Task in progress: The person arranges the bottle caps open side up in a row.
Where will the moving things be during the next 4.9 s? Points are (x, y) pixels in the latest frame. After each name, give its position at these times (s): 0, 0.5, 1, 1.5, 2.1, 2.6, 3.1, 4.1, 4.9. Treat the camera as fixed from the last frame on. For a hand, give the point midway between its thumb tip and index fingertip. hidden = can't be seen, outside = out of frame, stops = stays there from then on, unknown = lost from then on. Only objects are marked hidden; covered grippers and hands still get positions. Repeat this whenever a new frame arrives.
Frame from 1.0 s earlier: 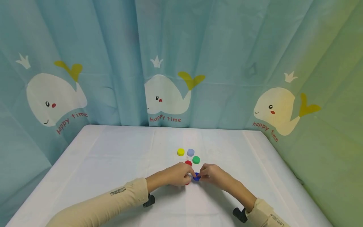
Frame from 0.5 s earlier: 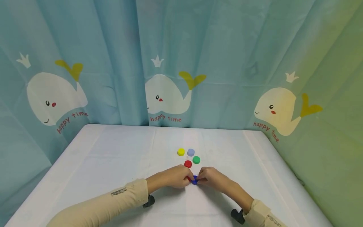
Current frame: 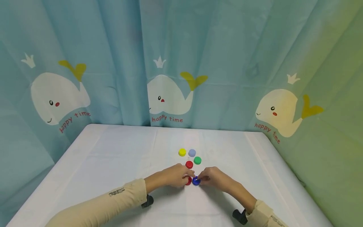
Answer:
yellow bottle cap: (182, 152) (182, 152) (182, 152) (182, 153) (183, 151) (183, 148) (187, 152) (200, 163) (207, 178)
left hand: (191, 179) (180, 153) (175, 146) (178, 154) (179, 152) (181, 149) (185, 152) (200, 163) (202, 179)
right hand: (199, 183) (197, 167) (185, 152) (184, 155) (183, 154) (184, 150) (188, 153) (202, 166) (210, 181)

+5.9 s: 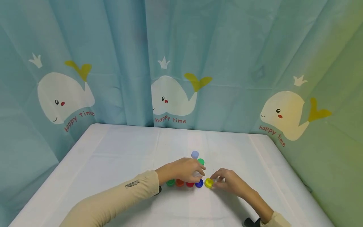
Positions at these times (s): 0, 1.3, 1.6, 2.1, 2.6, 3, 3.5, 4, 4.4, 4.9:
pale blue bottle cap: (195, 154) (194, 154) (194, 151) (198, 147) (206, 152) (211, 156) (219, 170) (219, 181) stops
left hand: (202, 177) (191, 154) (191, 152) (197, 148) (204, 151) (210, 157) (216, 171) (214, 183) (215, 185) (214, 179)
right hand: (212, 183) (194, 156) (194, 153) (198, 148) (206, 154) (213, 158) (222, 175) (222, 186) (221, 188) (221, 183)

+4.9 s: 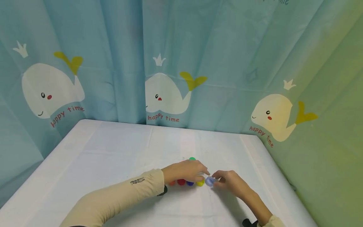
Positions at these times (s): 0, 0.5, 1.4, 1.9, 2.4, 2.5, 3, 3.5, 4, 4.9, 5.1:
green bottle cap: (192, 160) (192, 160) (192, 162) (195, 154) (201, 151) (204, 152) (220, 163) (222, 176) (220, 181) stops
left hand: (206, 177) (191, 157) (191, 159) (194, 155) (202, 152) (205, 153) (218, 164) (219, 178) (217, 184) (199, 167) (190, 161)
right hand: (213, 182) (203, 166) (192, 164) (196, 157) (204, 152) (207, 154) (223, 167) (226, 181) (223, 185) (214, 173) (206, 167)

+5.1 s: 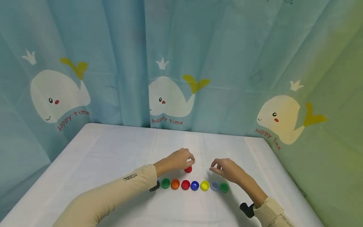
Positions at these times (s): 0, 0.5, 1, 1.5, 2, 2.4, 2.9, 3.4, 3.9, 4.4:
red bottle cap: (188, 169) (188, 169) (188, 168) (189, 169) (191, 169) (199, 163) (209, 162) (221, 170) (231, 179) (233, 187)
left hand: (194, 164) (186, 167) (186, 172) (188, 171) (190, 167) (197, 164) (209, 161) (219, 173) (230, 180) (233, 189)
right hand: (211, 171) (193, 167) (189, 170) (190, 170) (192, 169) (199, 166) (211, 168) (224, 176) (234, 185) (236, 193)

